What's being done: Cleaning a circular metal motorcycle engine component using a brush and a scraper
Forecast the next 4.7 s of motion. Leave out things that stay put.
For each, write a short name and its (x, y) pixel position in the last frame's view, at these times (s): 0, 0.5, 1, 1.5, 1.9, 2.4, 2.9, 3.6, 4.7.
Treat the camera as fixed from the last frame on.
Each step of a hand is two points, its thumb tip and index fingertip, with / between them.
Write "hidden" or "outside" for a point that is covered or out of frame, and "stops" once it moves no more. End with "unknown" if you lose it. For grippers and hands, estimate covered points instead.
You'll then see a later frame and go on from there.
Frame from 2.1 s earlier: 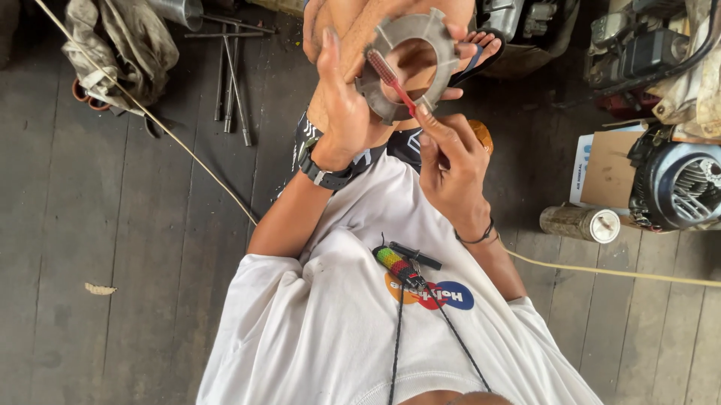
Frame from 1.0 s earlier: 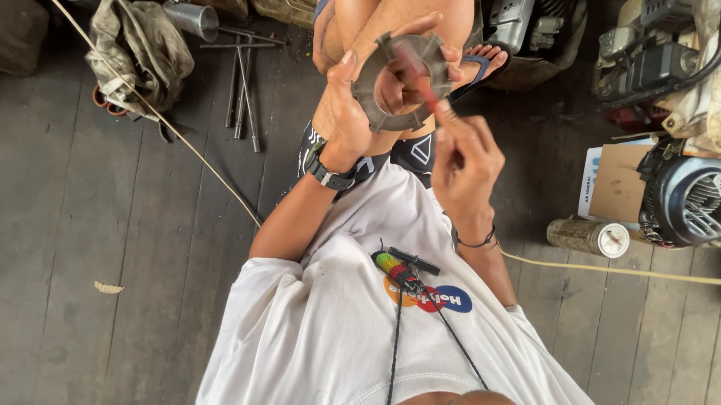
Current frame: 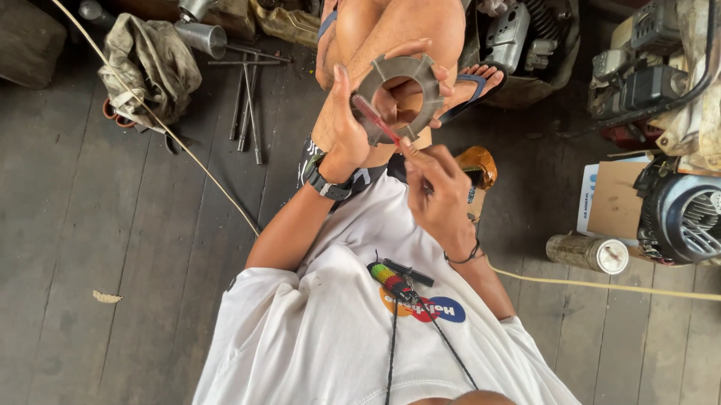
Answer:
red toothbrush: (390, 133) (396, 125) (414, 109) (421, 103) (392, 127) (411, 114) (419, 103) (397, 126) (400, 122)
left hand: (340, 62)/(423, 43) (336, 64)/(416, 53) (331, 61)/(422, 45) (331, 67)/(423, 44) (326, 66)/(418, 45) (324, 64)/(416, 42) (323, 68)/(418, 46) (329, 64)/(419, 49) (325, 70)/(420, 48)
right hand: (409, 160)/(401, 143) (414, 163)/(408, 155) (431, 144)/(424, 123) (435, 142)/(431, 120) (409, 159)/(402, 148) (427, 151)/(418, 125) (431, 139)/(429, 118) (416, 153)/(412, 155) (419, 153)/(411, 145)

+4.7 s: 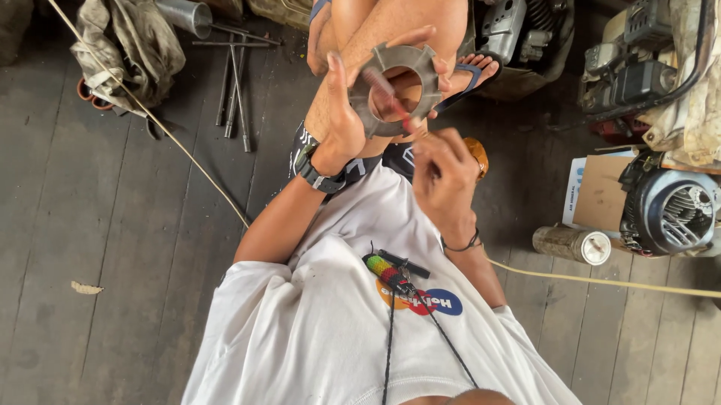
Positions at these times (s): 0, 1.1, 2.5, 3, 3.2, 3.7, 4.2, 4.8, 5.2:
ribbed metal ring plate: (394, 91) (397, 90) (394, 89) (393, 88) (395, 87) (394, 89) (392, 86) (387, 77) (378, 83)
red toothbrush: (401, 113) (396, 119) (396, 117) (392, 116) (419, 97) (413, 104) (386, 115) (390, 106) (414, 89)
left hand: (326, 54)/(426, 34) (325, 55)/(425, 31) (325, 56)/(422, 33) (327, 51)/(425, 30) (334, 49)/(426, 29) (329, 50)/(425, 31) (325, 47)/(423, 26) (321, 47)/(386, 46) (314, 50)/(411, 26)
right hand: (420, 146)/(412, 136) (413, 152)/(404, 131) (413, 148)/(403, 127) (408, 150)/(401, 133) (429, 136)/(426, 111) (429, 142)/(420, 119) (405, 148)/(398, 128) (407, 138)/(398, 117) (422, 130)/(420, 106)

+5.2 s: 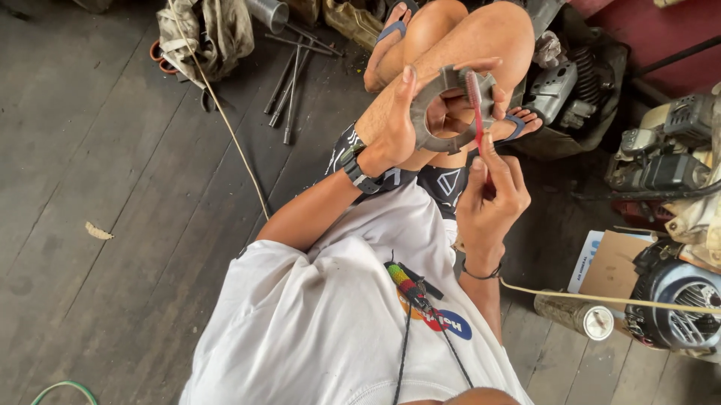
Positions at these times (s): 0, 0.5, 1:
red toothbrush: (479, 123) (450, 139) (453, 135)
left hand: (406, 68)/(494, 68) (398, 73)/(451, 100) (405, 61)/(496, 74)
right hand: (477, 161)/(481, 139) (462, 165)/(449, 152) (462, 164)/(449, 157)

